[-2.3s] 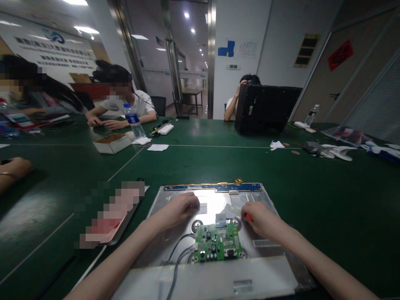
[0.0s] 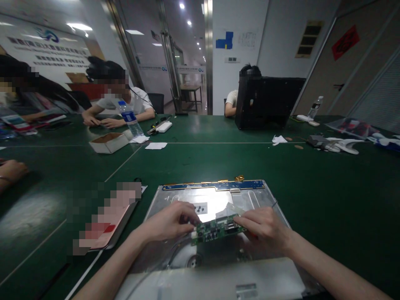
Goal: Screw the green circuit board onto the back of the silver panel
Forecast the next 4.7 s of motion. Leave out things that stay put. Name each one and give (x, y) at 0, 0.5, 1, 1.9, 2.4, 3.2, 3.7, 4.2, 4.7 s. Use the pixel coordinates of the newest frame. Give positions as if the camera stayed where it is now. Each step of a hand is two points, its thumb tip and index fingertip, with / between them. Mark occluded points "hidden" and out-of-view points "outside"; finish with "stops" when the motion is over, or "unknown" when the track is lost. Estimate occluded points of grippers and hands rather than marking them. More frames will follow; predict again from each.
green circuit board: (218, 229) (219, 243) (220, 244) (232, 237) stops
orange-handled screwdriver: hidden (254, 236) (257, 229) (301, 205) (269, 205) (244, 185) (243, 188) (239, 189) (235, 196)
left hand: (193, 229)/(198, 232) (195, 229)/(195, 231) (197, 234)/(196, 230) (195, 201)/(199, 193) (198, 197)/(203, 192) (208, 196)/(213, 190) (209, 196)/(213, 191) (207, 198)/(212, 193) (207, 206)/(209, 206)
right hand: (240, 231)/(233, 224) (251, 240)/(233, 235) (249, 263)/(233, 223) (299, 191)/(292, 179) (267, 185)/(266, 195) (249, 168)/(248, 178) (245, 180)/(248, 181) (240, 178)/(242, 183) (236, 184)/(238, 189)

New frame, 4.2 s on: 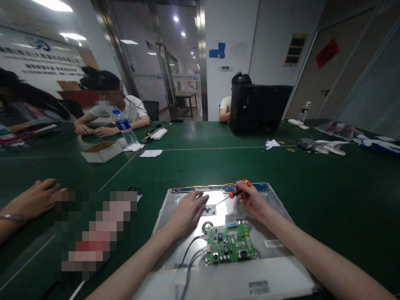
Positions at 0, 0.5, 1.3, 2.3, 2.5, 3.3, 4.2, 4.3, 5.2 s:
orange-handled screwdriver: (235, 193) (232, 201) (234, 200) (233, 196) (235, 193) (214, 194) (217, 203) stops
left hand: (204, 204)/(209, 198) (205, 212)/(206, 212) (208, 226)/(209, 228) (211, 228)/(210, 229) stops
right hand: (235, 183)/(238, 187) (232, 189)/(234, 193) (235, 187)/(234, 192) (233, 190)/(232, 186) (234, 185)/(232, 186) (208, 203)/(209, 177) (214, 210)/(216, 187) (214, 210)/(216, 187) (214, 213)/(213, 187)

